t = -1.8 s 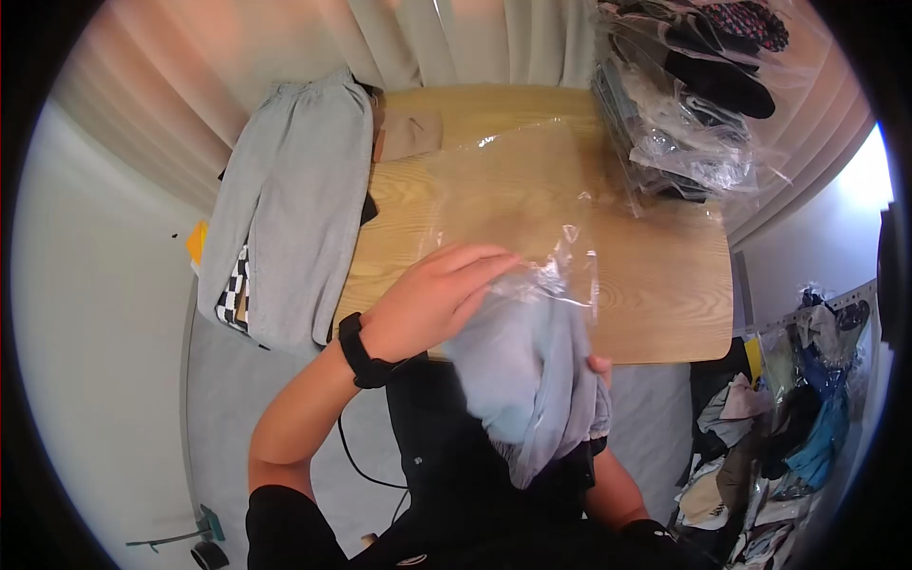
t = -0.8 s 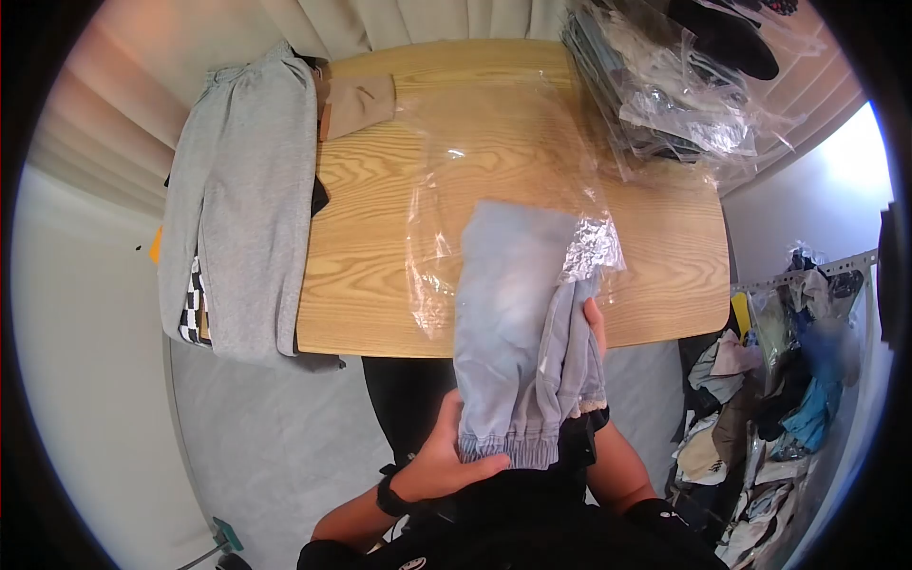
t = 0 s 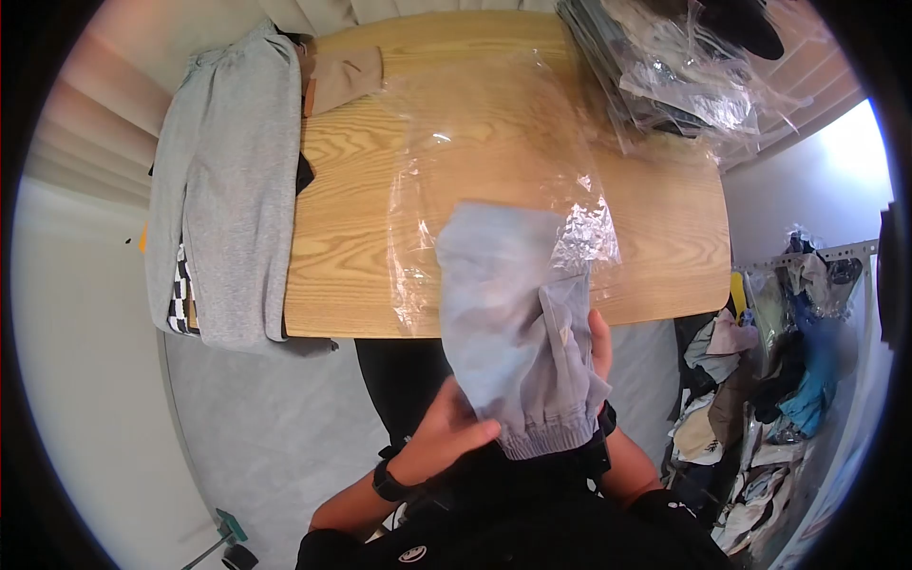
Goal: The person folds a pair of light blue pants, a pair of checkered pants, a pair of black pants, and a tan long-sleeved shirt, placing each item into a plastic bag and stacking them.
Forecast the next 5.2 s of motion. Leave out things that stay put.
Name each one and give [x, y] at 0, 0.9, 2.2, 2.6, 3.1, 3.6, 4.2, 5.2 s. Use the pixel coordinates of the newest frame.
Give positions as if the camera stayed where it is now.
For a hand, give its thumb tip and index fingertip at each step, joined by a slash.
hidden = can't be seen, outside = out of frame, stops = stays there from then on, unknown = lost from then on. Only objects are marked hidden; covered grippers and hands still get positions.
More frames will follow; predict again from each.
light blue pants: [516, 325] [502, 306] [496, 296] [518, 245] [509, 221] [503, 251] [482, 247] [471, 204]
clear plastic bag: [499, 185] [499, 185] [463, 163] [464, 131] [419, 136] [434, 167] [439, 174] [452, 177]
left hand: [501, 426]/[492, 364] [502, 440]/[503, 419] [482, 346]/[479, 293] [473, 326]/[469, 294] [488, 316]/[476, 284] [480, 320]/[476, 282] [496, 315]/[487, 267] [493, 318]/[486, 277]
right hand: [599, 308]/[558, 297] [560, 308]/[517, 296] [547, 350]/[532, 319] [564, 260]/[538, 238] [545, 230]/[526, 222] [549, 264]/[524, 241] [525, 262]/[529, 212] [462, 236]/[482, 181]

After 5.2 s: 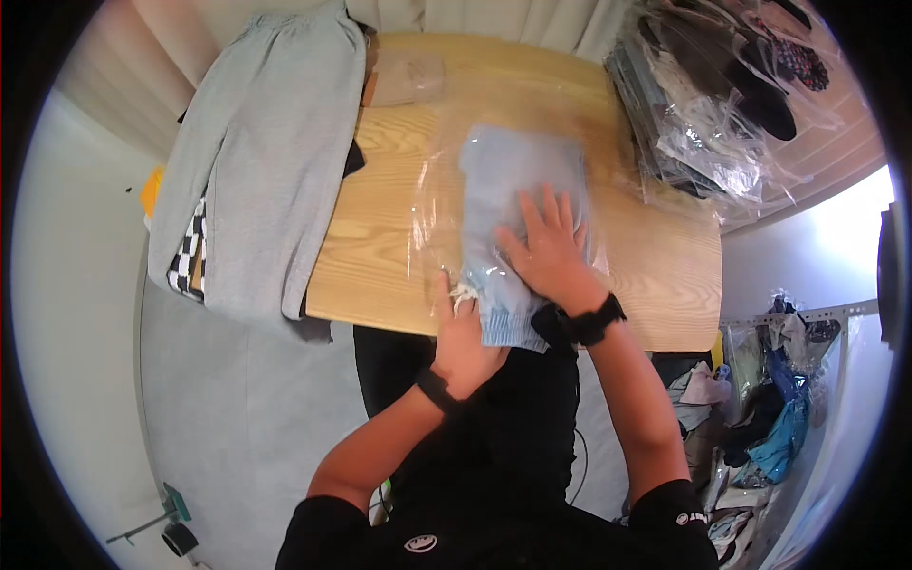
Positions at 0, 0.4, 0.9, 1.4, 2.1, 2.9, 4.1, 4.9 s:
light blue pants: [516, 221] [515, 215] [496, 153] [505, 226] [763, 105] outside hidden hidden
clear plastic bag: [510, 192] [505, 188] [503, 176] [516, 245] [731, 154] outside hidden hidden
grey sweatpants: [264, 157] [264, 157] [264, 157] [264, 157] [264, 157] [264, 157] [253, 149] [237, 141]
left hand: [515, 329]/[516, 289] [510, 326]/[510, 288] [502, 333]/[510, 282] [489, 384]/[506, 370] [520, 345]/[530, 330] [522, 317]/[523, 299] [278, 282]/[266, 281] [228, 247]/[235, 241]
right hand: [504, 247]/[528, 203] [507, 311]/[512, 262] [490, 217]/[508, 172] [548, 382]/[520, 356] [831, 178]/[804, 130] unknown

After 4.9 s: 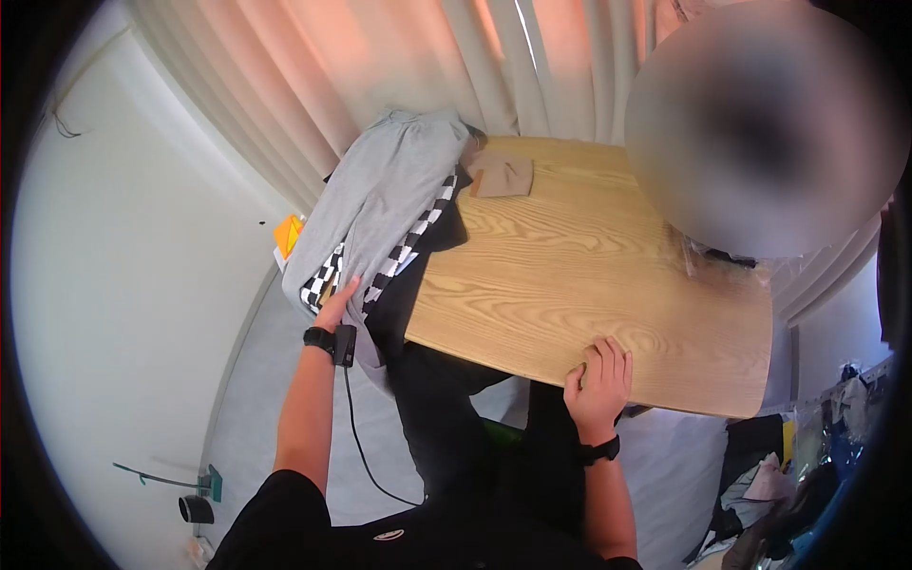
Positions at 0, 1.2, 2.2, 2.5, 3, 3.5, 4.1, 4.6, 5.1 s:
grey sweatpants: [373, 207] [400, 219] [517, 316] [528, 345] [573, 352] [574, 344] [575, 346] [568, 349] [537, 313]
left hand: [357, 277]/[363, 277] [469, 244]/[462, 210] [616, 446]/[627, 449] [457, 346]/[464, 336] [382, 281]/[357, 250] [337, 218]/[332, 217] [361, 387]/[366, 387] [377, 387]/[376, 375] [300, 212]/[312, 208]
right hand: [589, 366]/[596, 350] [590, 365]/[591, 354] [654, 384]/[653, 355] [658, 364]/[675, 324] [734, 340]/[748, 313] [757, 339]/[768, 322] [717, 468]/[729, 453] [723, 472]/[724, 454] [816, 377]/[805, 362]

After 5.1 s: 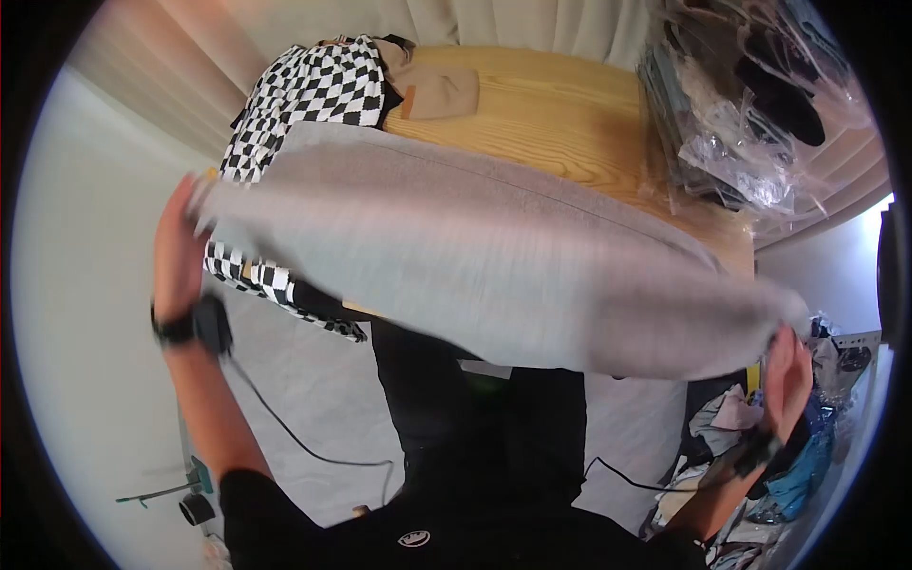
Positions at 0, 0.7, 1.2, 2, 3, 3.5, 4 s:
grey sweatpants: [499, 264] [509, 243] [509, 237] [514, 245] [570, 266] stops
left hand: [187, 186]/[204, 173] [292, 187]/[261, 186] [276, 192]/[267, 197] [279, 167]/[297, 161] [489, 242]/[495, 225] [501, 265]/[520, 248] [510, 293]/[535, 266]
right hand: [803, 348]/[792, 329] [731, 299]/[751, 292] [750, 319]/[773, 307] [715, 388]/[700, 363] [719, 374]/[714, 345] [718, 375]/[717, 345] [709, 328]/[704, 309]

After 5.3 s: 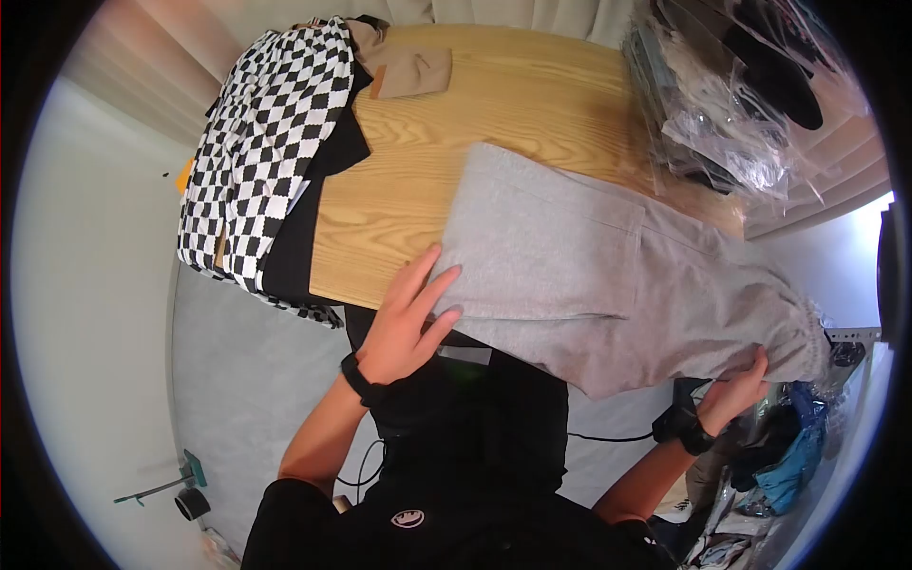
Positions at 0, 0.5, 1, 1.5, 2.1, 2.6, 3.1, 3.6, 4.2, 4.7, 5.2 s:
grey sweatpants: [620, 278] [540, 249] [552, 258] [461, 221] [492, 183] [471, 151] [480, 155] [478, 164] [456, 170] stops
clear plastic bag: hidden hidden hidden hidden hidden [843, 425] [842, 451] hidden [528, 372] [509, 403] [340, 250]
left hand: [456, 310]/[461, 271] [396, 268]/[402, 235] [459, 240]/[460, 232] [356, 299]/[372, 291] [434, 296]/[427, 286] [414, 251]/[405, 252] [422, 262]/[416, 258] [424, 274]/[425, 266] [395, 377]/[444, 309] [477, 401]/[492, 396] [151, 293]/[149, 255]
right hand: [765, 345]/[764, 342] [517, 326]/[512, 277] [631, 384]/[649, 363] [632, 328]/[653, 278] unknown

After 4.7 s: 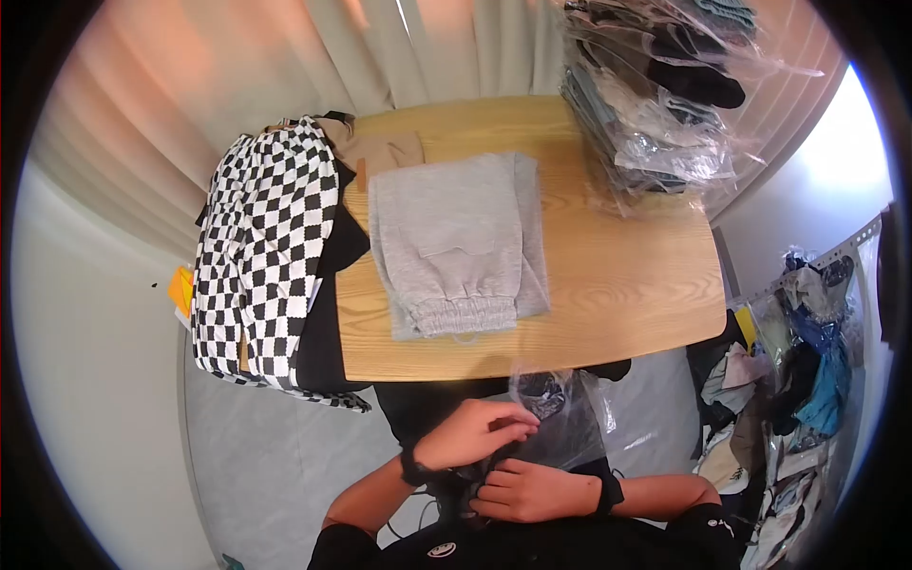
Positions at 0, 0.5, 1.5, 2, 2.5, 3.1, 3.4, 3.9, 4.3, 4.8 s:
grey sweatpants: [456, 245] [456, 245] [508, 287] [544, 341] [569, 346] [557, 364] [529, 405] [510, 410] [552, 364] [551, 339]
clear plastic bag: [556, 420] [398, 330] [407, 217] [407, 217] [407, 217] [413, 220] [414, 223] [522, 259] [554, 286] [559, 293]
left hand: [527, 431]/[538, 424] [210, 397]/[200, 362] [401, 306]/[413, 291] [559, 407]/[551, 361] [581, 415]/[595, 397] [387, 306]/[386, 287] [392, 308]/[392, 299] [450, 326]/[459, 309] [472, 373]/[504, 345] [501, 395]/[528, 370]
right hand: [507, 507]/[491, 498] [529, 442]/[518, 431] [571, 326]/[593, 273] [589, 404]/[589, 347] [581, 436]/[576, 382] [578, 427]/[583, 382] [576, 451]/[565, 407] [564, 461]/[547, 420] [582, 431]/[582, 381] [582, 404]/[599, 353]

